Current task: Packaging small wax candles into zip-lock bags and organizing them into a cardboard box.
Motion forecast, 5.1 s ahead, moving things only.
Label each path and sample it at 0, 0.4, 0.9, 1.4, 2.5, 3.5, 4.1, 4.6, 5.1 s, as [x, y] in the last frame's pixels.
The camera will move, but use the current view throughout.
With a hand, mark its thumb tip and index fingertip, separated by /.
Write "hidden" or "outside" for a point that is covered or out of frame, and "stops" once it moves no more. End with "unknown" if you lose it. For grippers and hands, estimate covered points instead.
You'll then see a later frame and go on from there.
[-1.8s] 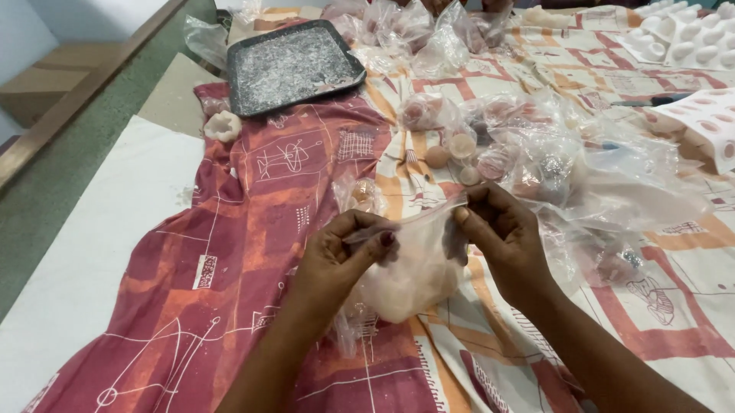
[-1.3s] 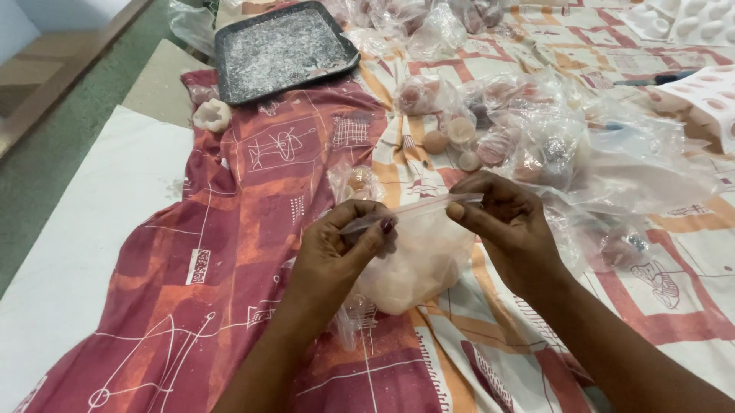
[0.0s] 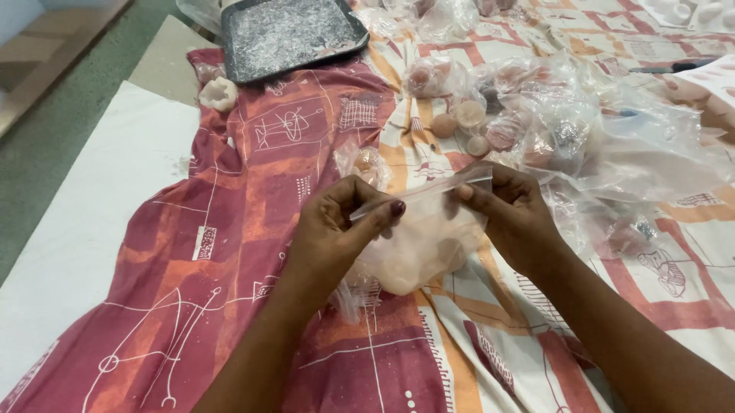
zip-lock bag of pale candles: [420, 239] [419, 235] [426, 223] [417, 246] [411, 224] [415, 233] [410, 219] [414, 211] [401, 201]
left hand: [395, 211]/[389, 210] [394, 212]/[384, 211] [395, 220]/[398, 208] [367, 222]/[380, 201] [386, 204]/[375, 168] [364, 203]/[391, 198] [385, 202]/[381, 175] [416, 244]/[399, 183] [399, 215]/[375, 172]
right hand: [463, 196]/[459, 192] [472, 190]/[464, 188] [473, 176]/[461, 176] [463, 207]/[455, 203] [446, 203]/[430, 197] [448, 204]/[423, 201] [443, 199]/[431, 184] [452, 193]/[439, 186] [426, 216]/[419, 180]

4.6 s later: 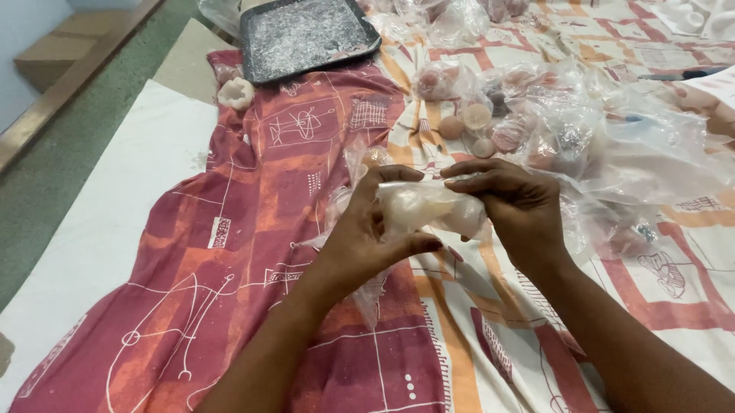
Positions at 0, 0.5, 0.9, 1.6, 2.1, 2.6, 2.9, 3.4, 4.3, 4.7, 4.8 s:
zip-lock bag of pale candles: [430, 209] [418, 199] [407, 210] [360, 305] outside outside outside hidden hidden hidden hidden
left hand: [432, 239]/[416, 182] [416, 212]/[394, 170] [409, 228]/[391, 186] [314, 323]/[313, 287] outside outside outside outside outside outside outside
right hand: [467, 193]/[454, 186] [441, 214]/[436, 179] [453, 207]/[440, 190] [365, 338]/[348, 271] outside outside outside outside outside outside outside

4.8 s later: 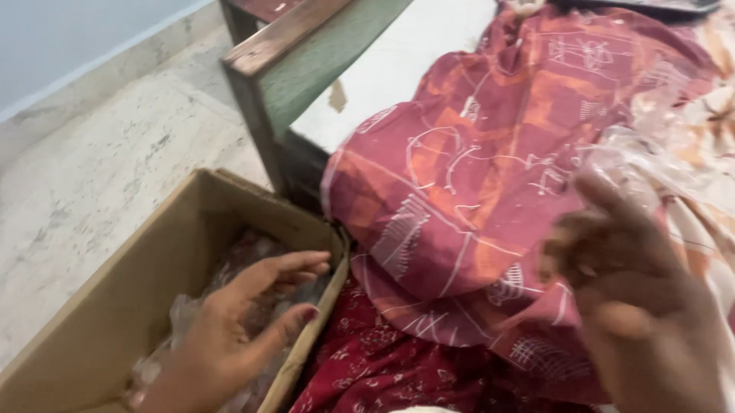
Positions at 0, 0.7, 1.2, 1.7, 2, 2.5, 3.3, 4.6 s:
zip-lock bag of round pale candles: [643, 155] [643, 155] [681, 162] [712, 159] outside outside [715, 174] outside
left hand: [308, 316]/[317, 265] [703, 307]/[675, 295] [677, 190]/[683, 135] [707, 136]/[720, 105] outside outside outside outside
right hand: [581, 289]/[573, 201] outside outside [712, 185]/[729, 141] outside/[731, 155] outside outside outside

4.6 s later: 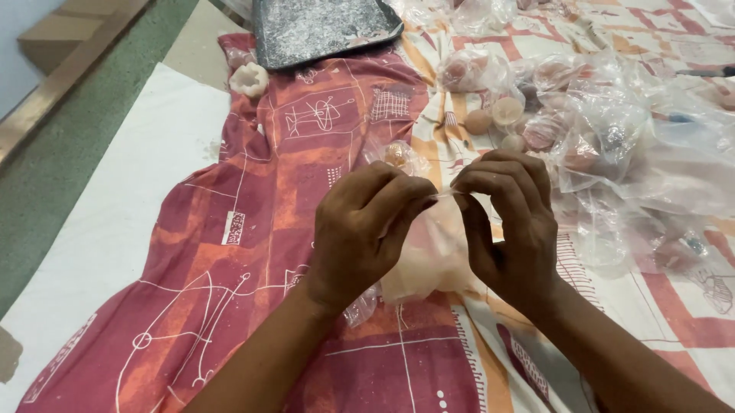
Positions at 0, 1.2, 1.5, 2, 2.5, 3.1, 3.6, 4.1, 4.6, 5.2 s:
zip-lock bag of round pale candles: [432, 252] [406, 276] [401, 280] [398, 269] [416, 255] [422, 257] [422, 253] [497, 246] [469, 234] [484, 260]
left hand: [429, 199]/[423, 188] [561, 197]/[549, 181] [655, 321]/[723, 187] [628, 274]/[606, 132] [431, 209]/[422, 163] [428, 197]/[429, 189] [418, 186]/[423, 175] [474, 224]/[472, 194] [404, 177]/[387, 146] [428, 202]/[422, 174]
right hand: [462, 193]/[463, 183] [404, 203]/[411, 180] [402, 208]/[406, 200] [396, 211]/[402, 199] [427, 181]/[440, 178] [484, 164]/[531, 114] [425, 200]/[426, 166] [498, 209]/[496, 191] [547, 215]/[537, 205] [553, 241]/[558, 227]

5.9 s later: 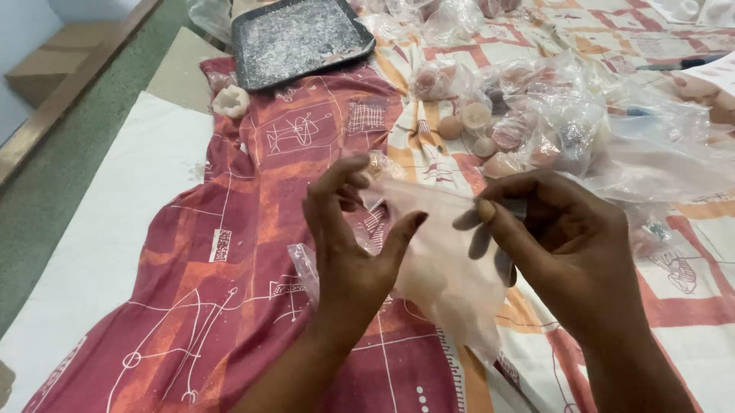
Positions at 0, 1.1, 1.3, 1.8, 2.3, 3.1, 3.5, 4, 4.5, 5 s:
zip-lock bag of round pale candles: [446, 262] [418, 272] [410, 275] [404, 275] [412, 274] [402, 283] [399, 276] [401, 272] [416, 275] [428, 260]
round peach wax candle: [450, 127] [450, 127] [450, 127] [450, 127] [450, 127] [450, 127] [450, 127] [450, 127] [452, 122] [429, 211]
left hand: [428, 221]/[374, 165] [394, 229]/[407, 202] [387, 222]/[405, 209] [373, 230]/[416, 212] [381, 216]/[410, 211] [341, 198]/[395, 239] [346, 203]/[385, 220] [351, 204]/[399, 215] [415, 251]/[436, 236] [414, 260]/[438, 244]
right hand: [487, 214]/[485, 197] [450, 264]/[446, 225] [444, 242]/[449, 220] [453, 221]/[454, 212] [462, 228]/[461, 215] [457, 250]/[458, 232] [461, 229]/[453, 211] [500, 87]/[491, 84] [447, 129]/[449, 106] [443, 224]/[431, 181]

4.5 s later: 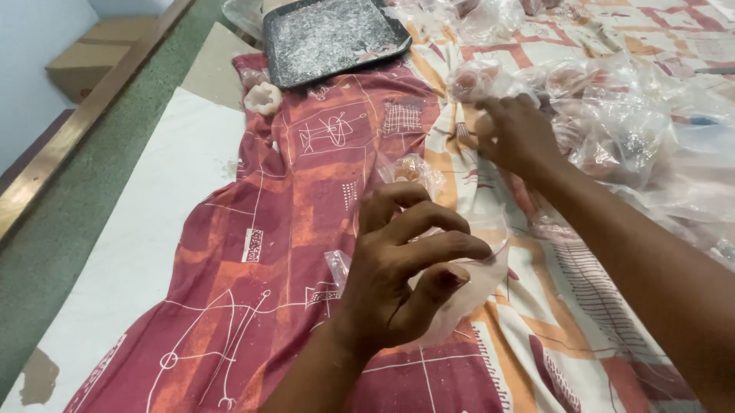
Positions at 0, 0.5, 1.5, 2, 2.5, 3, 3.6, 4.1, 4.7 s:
zip-lock bag of round pale candles: [459, 293] [473, 277] [448, 285] [453, 282] [440, 271] [441, 268] [463, 255] [464, 256] [469, 260]
round peach wax candle: [486, 127] [478, 225] [511, 227] [475, 268] hidden hidden hidden hidden hidden
left hand: [462, 268]/[478, 250] [462, 279]/[480, 259] [426, 218]/[453, 218] [396, 201]/[459, 215] [368, 184]/[442, 209] [410, 204]/[448, 215] [454, 225]/[440, 180] [458, 227]/[447, 187] [467, 237]/[458, 220]
right hand: [479, 134]/[481, 111] [483, 236]/[471, 190] [499, 246]/[515, 191] [508, 291]/[497, 240] [489, 287]/[492, 232] [525, 224]/[519, 200] [531, 207]/[542, 174] [507, 232]/[504, 215] [503, 239]/[501, 223]

